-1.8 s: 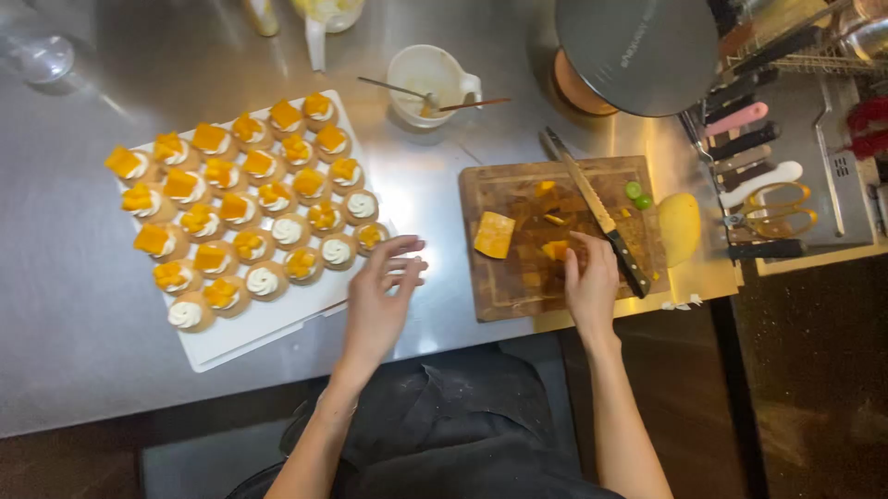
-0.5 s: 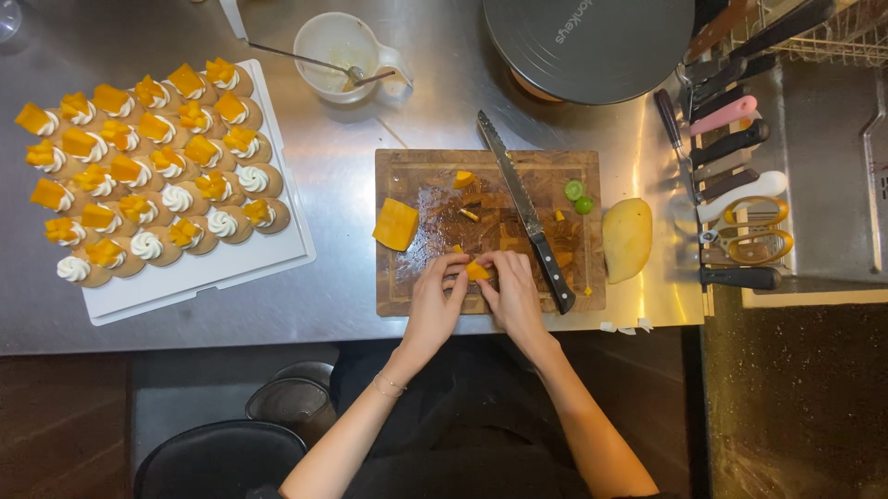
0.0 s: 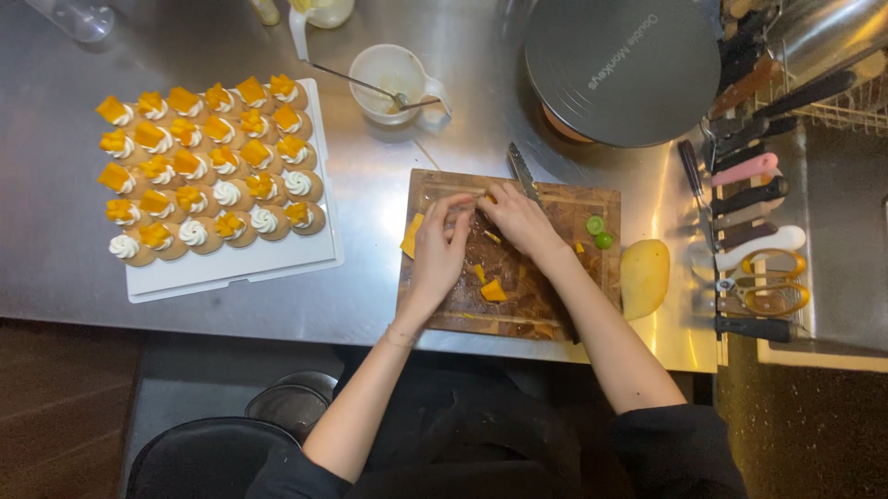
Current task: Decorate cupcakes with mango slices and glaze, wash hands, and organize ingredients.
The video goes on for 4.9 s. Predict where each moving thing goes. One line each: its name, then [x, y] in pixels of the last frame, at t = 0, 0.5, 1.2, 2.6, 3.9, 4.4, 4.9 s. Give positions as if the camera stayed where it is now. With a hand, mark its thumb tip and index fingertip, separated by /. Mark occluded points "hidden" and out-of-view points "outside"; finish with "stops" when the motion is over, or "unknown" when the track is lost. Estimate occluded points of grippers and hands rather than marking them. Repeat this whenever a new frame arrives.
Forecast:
thin wooden glaze brush: [420, 103] [420, 103] [412, 109] [353, 179] [411, 112] stops
small mango square: [496, 209] [505, 206] [320, 207] [317, 260] [177, 253] [210, 196] [212, 201]
left hand: [465, 213]/[468, 198] [491, 201]/[491, 195] [332, 202]/[322, 175] [336, 270]/[334, 218] [195, 266]/[194, 214] [52, 270]/[58, 245] [51, 276]/[64, 253]
right hand: [494, 217]/[482, 204] [496, 207]/[504, 200] [423, 102]/[435, 93] [396, 135]/[397, 159] [180, 267]/[171, 245] [224, 203]/[220, 190] [232, 205]/[216, 193]

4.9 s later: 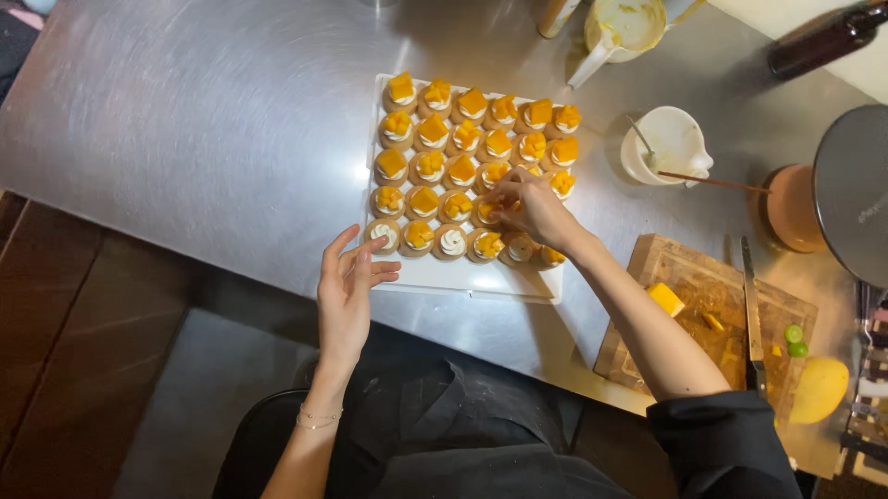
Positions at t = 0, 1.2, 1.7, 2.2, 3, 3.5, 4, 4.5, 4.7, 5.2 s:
thin wooden glaze brush: [712, 182] [712, 182] [681, 169] [770, 261] [761, 239] [703, 179] stops
small mango square: hidden [709, 376] [630, 353] [598, 299] [612, 310] [575, 282] [565, 259] [553, 213] [550, 216] [558, 221]
left hand: [362, 253]/[359, 228] [689, 369]/[685, 352] [640, 358]/[632, 326] [615, 317]/[607, 277] [620, 325]/[621, 286] [569, 293]/[570, 267] [544, 266]/[548, 244] [440, 246]/[428, 222] [434, 252]/[424, 229] [448, 266]/[441, 243]
right hand: [497, 216]/[486, 200] [714, 388]/[725, 369] [694, 154]/[681, 156] [816, 233]/[776, 242] [798, 210]/[769, 225] [724, 197]/[718, 224] [574, 271]/[572, 253] [552, 221]/[556, 207] [552, 221]/[552, 210] [568, 230]/[574, 203]

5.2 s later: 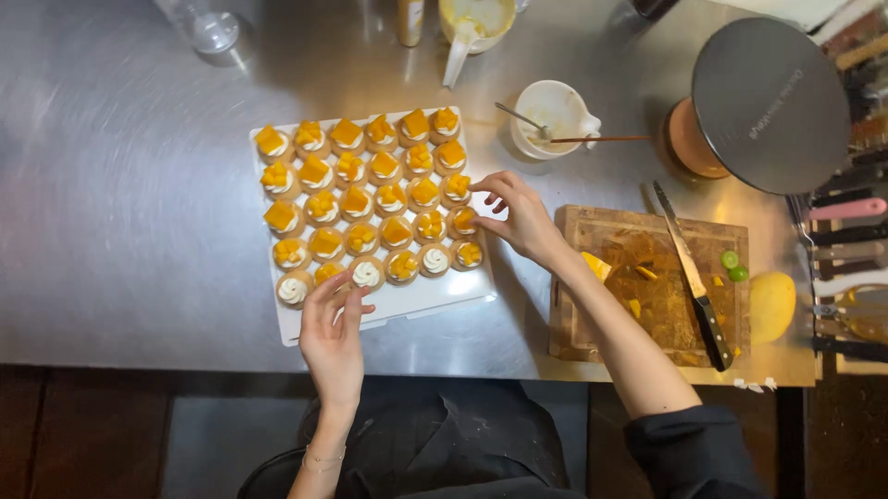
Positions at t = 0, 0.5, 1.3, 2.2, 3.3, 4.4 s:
serrated knife with black handle: [692, 274] [683, 264] [669, 318] [655, 312] [731, 260] [743, 311]
thick mango piece: [595, 268] [593, 274] [590, 269] [628, 262] [630, 253] [729, 307]
left hand: [358, 297]/[346, 277] [599, 295]/[585, 244] [599, 289]/[576, 257] [626, 287]/[609, 247] [641, 275]/[625, 238] [703, 269]/[719, 286]
right hand: [473, 222]/[469, 195] [688, 312]/[709, 300] [677, 362]/[676, 381] [668, 344]/[672, 352] [717, 331]/[702, 307] [780, 350]/[784, 316]

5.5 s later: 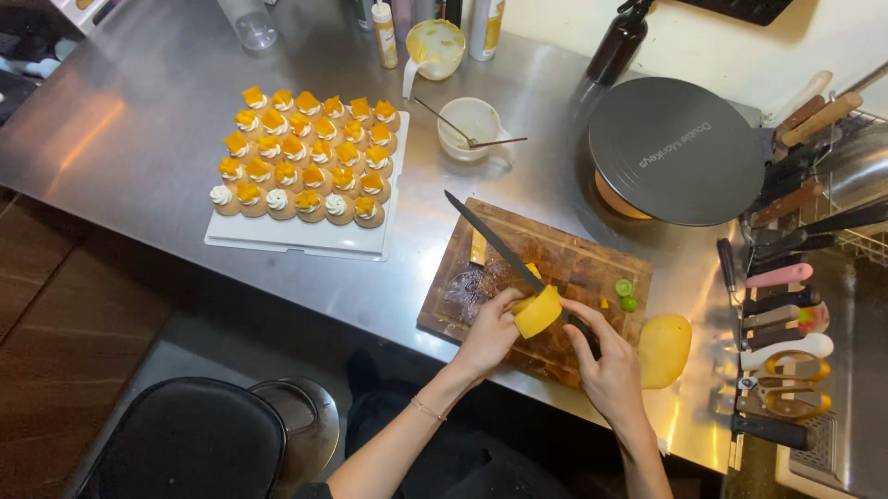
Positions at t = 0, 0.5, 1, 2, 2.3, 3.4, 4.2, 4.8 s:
thin wooden glaze brush: [497, 141] [497, 141] [497, 141] [497, 141] [497, 141] [499, 179] [512, 206] [500, 159]
serrated knife with black handle: [524, 272] [560, 303] [539, 338] [580, 279] [558, 272] stops
thick mango piece: [529, 313] [508, 283] [512, 287] [505, 313] [508, 322] [407, 245] [446, 264] [372, 254]
strip of mango peel: [542, 310] [570, 344] [550, 381] [577, 306] stops
left hand: [535, 311]/[540, 296] [516, 295]/[512, 266] [507, 297]/[506, 284] [515, 324]/[507, 305] [507, 325]/[519, 313] [414, 254]/[422, 236] [454, 276]/[462, 249] [371, 259]/[382, 236]
right hand: [568, 328]/[568, 301] [587, 367]/[582, 354] [570, 405]/[569, 393] [589, 327]/[597, 315] [563, 269]/[568, 255] [552, 153]/[540, 176] [557, 171]/[546, 195] [522, 155]/[519, 172]

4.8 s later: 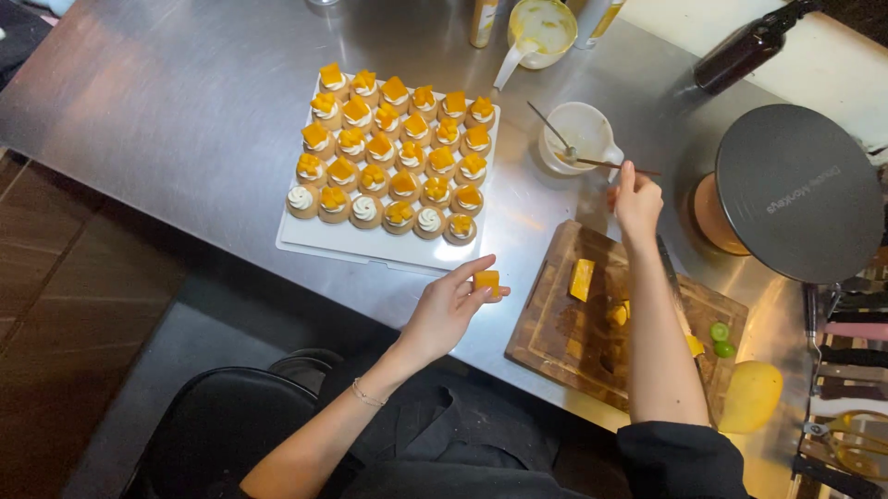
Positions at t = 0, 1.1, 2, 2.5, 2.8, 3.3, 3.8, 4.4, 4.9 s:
thin wooden glaze brush: [610, 165] [610, 159] [610, 159] [610, 159] [610, 159] [674, 186] [551, 261] [573, 239] [601, 165]
thick mango piece: [487, 283] [422, 205] [417, 223] stops
small mango square: [619, 315] [619, 315] [614, 310] [606, 296] [552, 278] [507, 250] [477, 232] [474, 235] [451, 260]
left hand: [488, 290]/[494, 258] [333, 203]/[325, 176] [541, 291]/[546, 277] [591, 288]/[601, 290] [540, 265]/[558, 262] [491, 240]/[513, 232] [459, 221]/[485, 212] [459, 225]/[483, 217] [434, 256]/[452, 239]
right hand: [631, 161]/[618, 178] [426, 213]/[427, 202] [603, 315]/[622, 302] [618, 302]/[617, 287] [598, 229]/[575, 225] [696, 179]/[661, 183] [564, 262]/[548, 269] [592, 232]/[572, 237] [592, 164]/[597, 180]

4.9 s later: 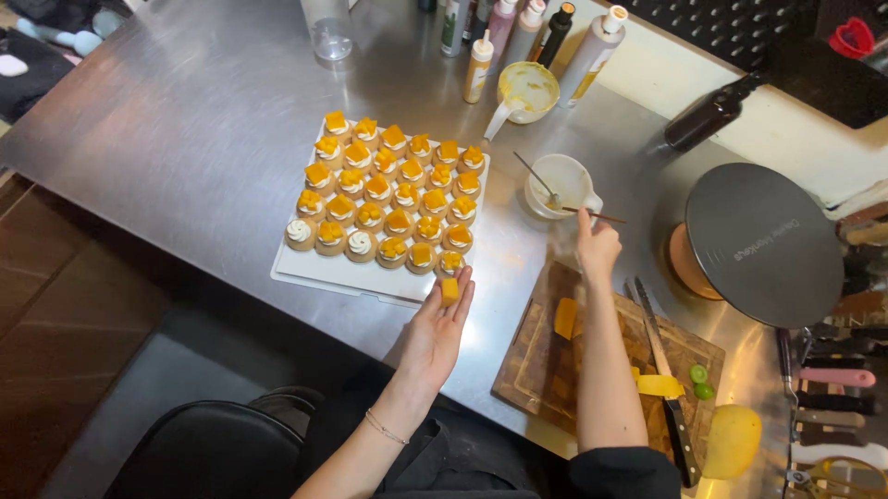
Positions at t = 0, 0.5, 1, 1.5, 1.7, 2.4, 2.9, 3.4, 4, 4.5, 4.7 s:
serrated knife with black handle: [665, 374] [665, 374] [665, 374] [665, 374] [665, 374] [645, 377] [643, 387] [612, 364] [611, 395] [610, 386] [611, 388]
small mango square: [450, 290] [373, 265] [351, 242] [348, 246] [345, 243] [365, 248] stops
narrow mango slice with skin: [565, 317] [565, 317] [565, 317] [565, 317] [565, 317] [551, 325] [546, 320] [584, 352] [616, 378] [638, 404] [649, 427]
left hand: [434, 285]/[451, 270] [359, 278]/[367, 263] [239, 287]/[229, 271] [236, 290]/[228, 274] [237, 289]/[230, 271] [550, 350]/[566, 299] [565, 346]/[565, 299] [587, 328]/[601, 333] [618, 355]/[623, 362] [607, 344]/[646, 387] [603, 348]/[664, 403]
right hand: [581, 212]/[586, 227] [372, 278]/[380, 258] [352, 250]/[353, 237] [355, 249]/[350, 239] [347, 245]/[347, 235] [650, 442]/[675, 419] [646, 438]/[632, 440] [665, 443]/[677, 406] [683, 468]/[693, 433] [689, 470]/[700, 431] [694, 472]/[703, 433]

